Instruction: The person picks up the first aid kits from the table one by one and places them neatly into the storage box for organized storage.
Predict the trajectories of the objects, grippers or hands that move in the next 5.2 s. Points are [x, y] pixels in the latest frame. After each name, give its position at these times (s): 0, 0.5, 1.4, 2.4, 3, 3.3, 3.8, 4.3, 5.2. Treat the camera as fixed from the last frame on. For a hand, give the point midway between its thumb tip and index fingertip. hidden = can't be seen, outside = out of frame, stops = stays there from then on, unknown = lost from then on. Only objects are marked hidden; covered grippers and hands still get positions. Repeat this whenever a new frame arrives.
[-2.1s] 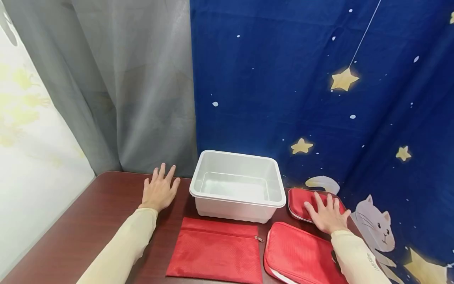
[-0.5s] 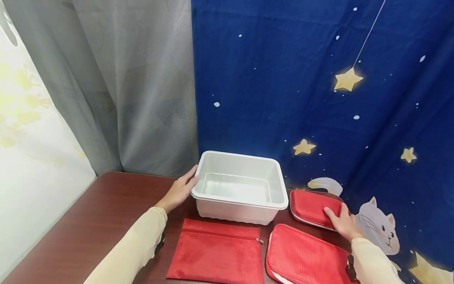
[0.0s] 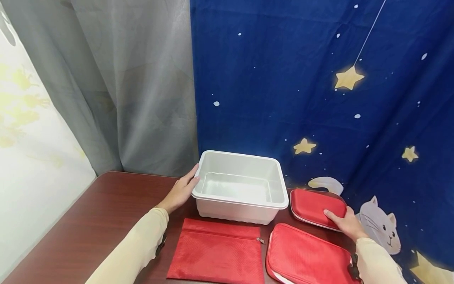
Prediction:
small red hard-shell first aid case: [319, 209] [320, 209] [321, 210] [320, 206] [320, 197] [321, 191] [314, 176] [303, 172] [280, 170]
right hand: [335, 208] [336, 211] [337, 211] [339, 204] [342, 199] [342, 193] [336, 178] [324, 171] [302, 167]

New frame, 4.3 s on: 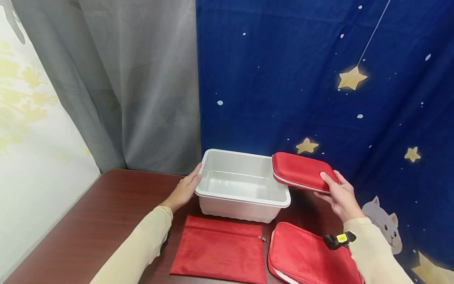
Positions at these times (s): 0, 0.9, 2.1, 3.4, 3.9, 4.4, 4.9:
small red hard-shell first aid case: [305, 171] [282, 169] [257, 171] [244, 183] [235, 190] stops
right hand: [327, 171] [305, 166] [276, 164] [257, 171] [255, 176] [257, 174] [269, 170]

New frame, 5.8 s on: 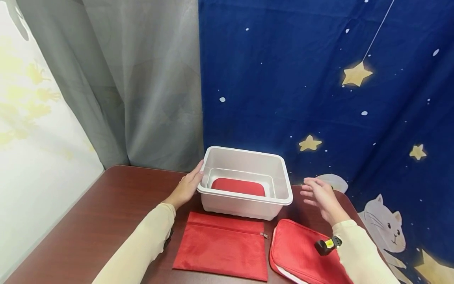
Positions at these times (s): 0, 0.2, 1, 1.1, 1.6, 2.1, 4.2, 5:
red first aid pouch with white zipper: [314, 255] [314, 255] [314, 255] [314, 255] [314, 255] [314, 255] hidden [321, 244]
right hand: [302, 180] [303, 185] [308, 205] [308, 206] [311, 215] [314, 227] unknown

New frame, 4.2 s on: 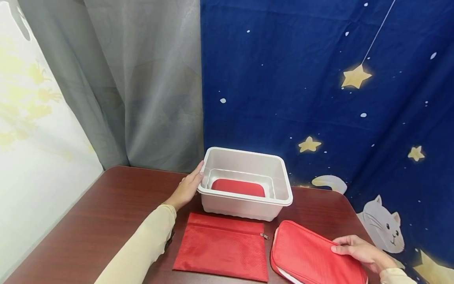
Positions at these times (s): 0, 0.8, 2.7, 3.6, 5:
red first aid pouch with white zipper: hidden [321, 244] [337, 208] [315, 187] [263, 176]

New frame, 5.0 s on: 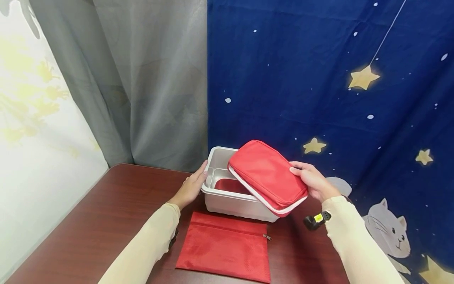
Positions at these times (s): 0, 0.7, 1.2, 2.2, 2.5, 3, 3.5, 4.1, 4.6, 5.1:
red first aid pouch with white zipper: [267, 177] [257, 180] [251, 180] [245, 180] stops
right hand: [284, 167] [270, 170] [265, 170] [271, 158] [271, 157] [276, 156] [291, 159] [302, 172] [303, 181] [297, 196]

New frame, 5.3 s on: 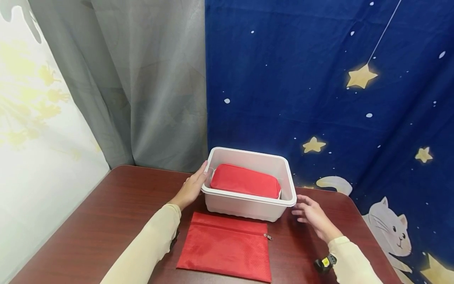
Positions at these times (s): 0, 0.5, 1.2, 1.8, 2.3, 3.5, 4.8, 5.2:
right hand: [293, 201] [286, 211] [274, 225] [263, 230] [256, 233] [253, 238] stops

